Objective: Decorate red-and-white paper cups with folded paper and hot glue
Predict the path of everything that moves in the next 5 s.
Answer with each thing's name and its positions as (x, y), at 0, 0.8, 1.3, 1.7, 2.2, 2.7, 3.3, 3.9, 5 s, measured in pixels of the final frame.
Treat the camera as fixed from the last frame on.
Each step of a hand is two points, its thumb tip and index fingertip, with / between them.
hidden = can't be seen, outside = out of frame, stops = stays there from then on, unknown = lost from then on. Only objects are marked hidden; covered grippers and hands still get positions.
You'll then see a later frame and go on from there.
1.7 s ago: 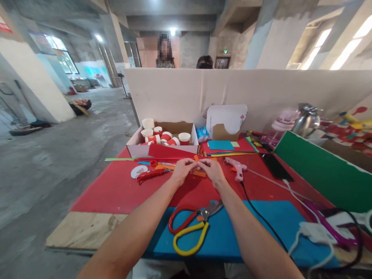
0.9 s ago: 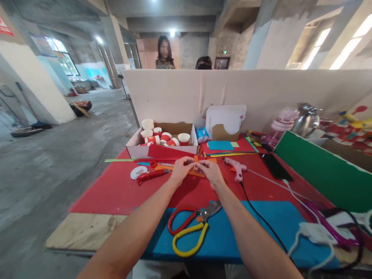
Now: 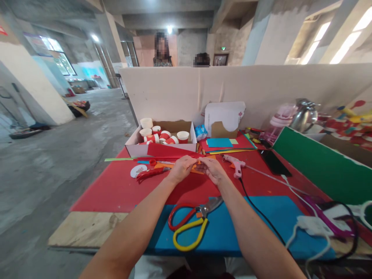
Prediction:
left hand: (197, 163)/(200, 165) (199, 160)/(194, 165) (198, 160)/(194, 162) (198, 160)/(193, 164) (198, 161)/(193, 164) (197, 161)/(193, 162) (199, 162)/(196, 162) (197, 161)/(196, 161) (194, 162)/(200, 163)

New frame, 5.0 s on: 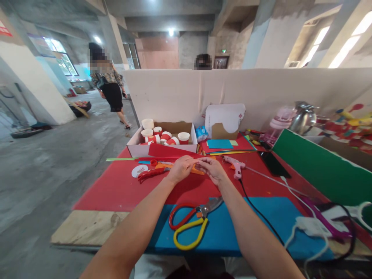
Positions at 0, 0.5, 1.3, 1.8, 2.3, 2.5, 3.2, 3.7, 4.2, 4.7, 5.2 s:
left hand: (195, 163)/(200, 163) (200, 164)/(199, 161) (198, 163)/(195, 161) (198, 161)/(194, 158) (199, 162)/(197, 160) (200, 164)/(199, 161) (199, 163)/(198, 160) (200, 164)/(198, 161) (197, 160)/(195, 163) (198, 164)/(195, 165) (198, 163)/(194, 166)
right hand: (198, 162)/(198, 160) (196, 160)/(198, 160) (195, 162)/(197, 163) (195, 161)/(196, 161) (196, 161)/(197, 161) (196, 161)/(198, 162) (197, 161)/(197, 160) (195, 162)/(197, 161) (194, 164)/(196, 164) (195, 162)/(198, 163) (212, 159)/(212, 162)

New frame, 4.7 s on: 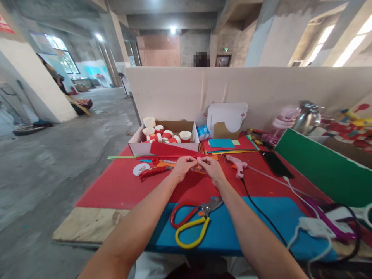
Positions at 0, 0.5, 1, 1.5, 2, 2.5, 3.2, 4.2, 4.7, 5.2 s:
pink hot glue gun: (238, 164) (238, 164) (236, 160) (234, 156) (220, 163) (218, 164) (218, 163) (216, 166) stops
right hand: (197, 161)/(200, 162) (214, 159)/(214, 161) unknown

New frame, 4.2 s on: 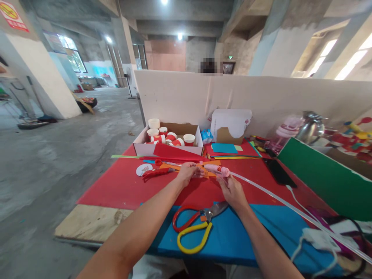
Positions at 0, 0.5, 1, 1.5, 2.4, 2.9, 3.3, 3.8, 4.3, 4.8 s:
pink hot glue gun: (219, 170) (218, 170) (218, 170) (218, 171) (219, 170) (219, 171) (219, 171) (223, 168) (241, 167) (242, 171)
right hand: (219, 177)/(217, 175) (218, 178)/(217, 175) (218, 178)/(217, 175) (218, 178)/(217, 175) (219, 177)/(218, 175) (219, 178)/(218, 175) (219, 177)/(218, 175) (221, 174)/(220, 177) (235, 169)/(237, 175) (240, 172)/(245, 177)

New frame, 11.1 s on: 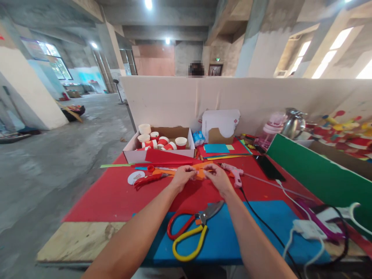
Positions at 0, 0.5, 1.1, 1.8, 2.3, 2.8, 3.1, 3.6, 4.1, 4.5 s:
pink hot glue gun: (235, 171) (235, 170) (216, 168) (213, 170) stops
right hand: (204, 171)/(206, 170) (234, 178)/(237, 181) (215, 176)/(216, 180) unknown

